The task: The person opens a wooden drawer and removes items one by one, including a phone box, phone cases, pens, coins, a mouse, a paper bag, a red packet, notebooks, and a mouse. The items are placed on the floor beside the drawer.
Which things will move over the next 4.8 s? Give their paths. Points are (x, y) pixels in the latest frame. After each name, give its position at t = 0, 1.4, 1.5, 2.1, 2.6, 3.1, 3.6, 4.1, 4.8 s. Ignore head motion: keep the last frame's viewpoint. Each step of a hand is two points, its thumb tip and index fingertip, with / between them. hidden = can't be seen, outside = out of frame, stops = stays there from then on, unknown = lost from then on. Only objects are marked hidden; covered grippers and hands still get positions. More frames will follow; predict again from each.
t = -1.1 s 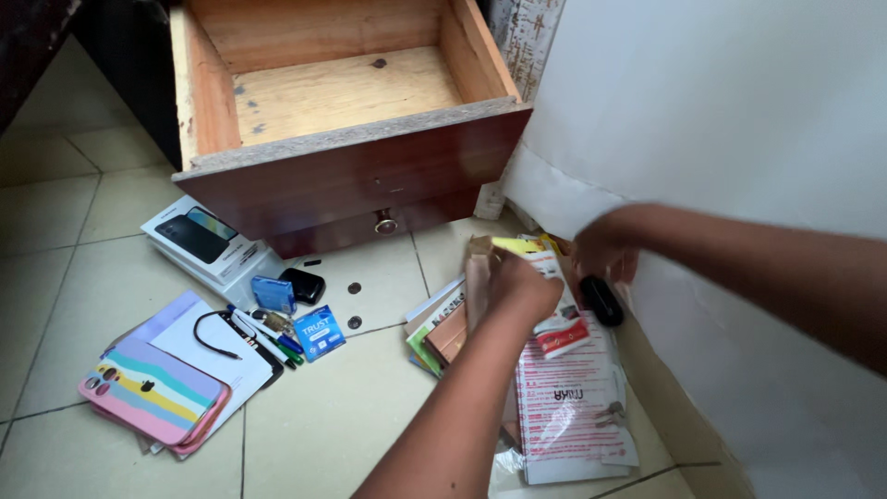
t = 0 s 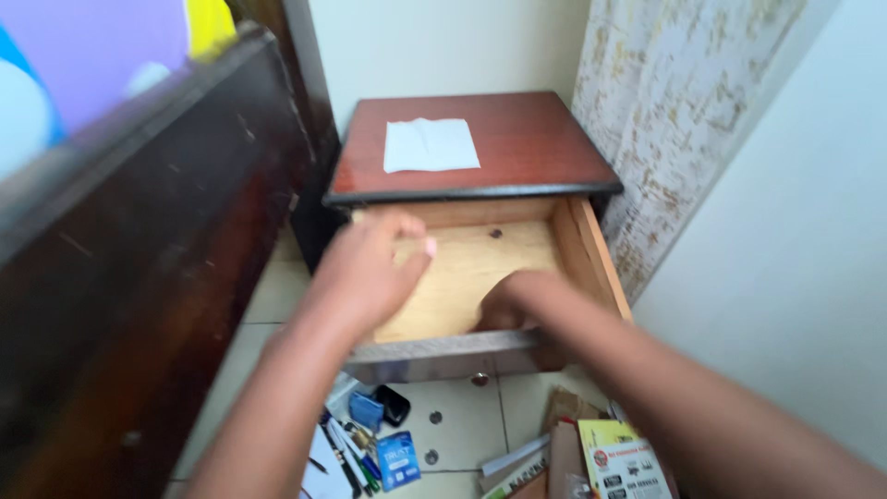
wooden drawer without a knob: (468, 284) (484, 306) (487, 316) (482, 280) (476, 268) stops
wooden drawer with a metal knob: (468, 371) (468, 371) (468, 371) (468, 371) (468, 371) (471, 359) (479, 362) stops
left hand: (429, 244)/(415, 231) (437, 305)/(431, 276) (425, 314)/(408, 265) (356, 259)/(326, 257) (372, 263)/(347, 273) (395, 358)/(395, 355) (439, 413)/(430, 362) (425, 310)/(419, 266) (424, 309)/(422, 262)
right hand: (480, 334)/(490, 317) (508, 387)/(532, 347) (514, 408)/(531, 361) (498, 318)/(511, 280) (488, 300)/(503, 262) (518, 420)/(517, 370) (517, 419)/(532, 379) (519, 281)/(552, 261) (517, 285)/(553, 277)

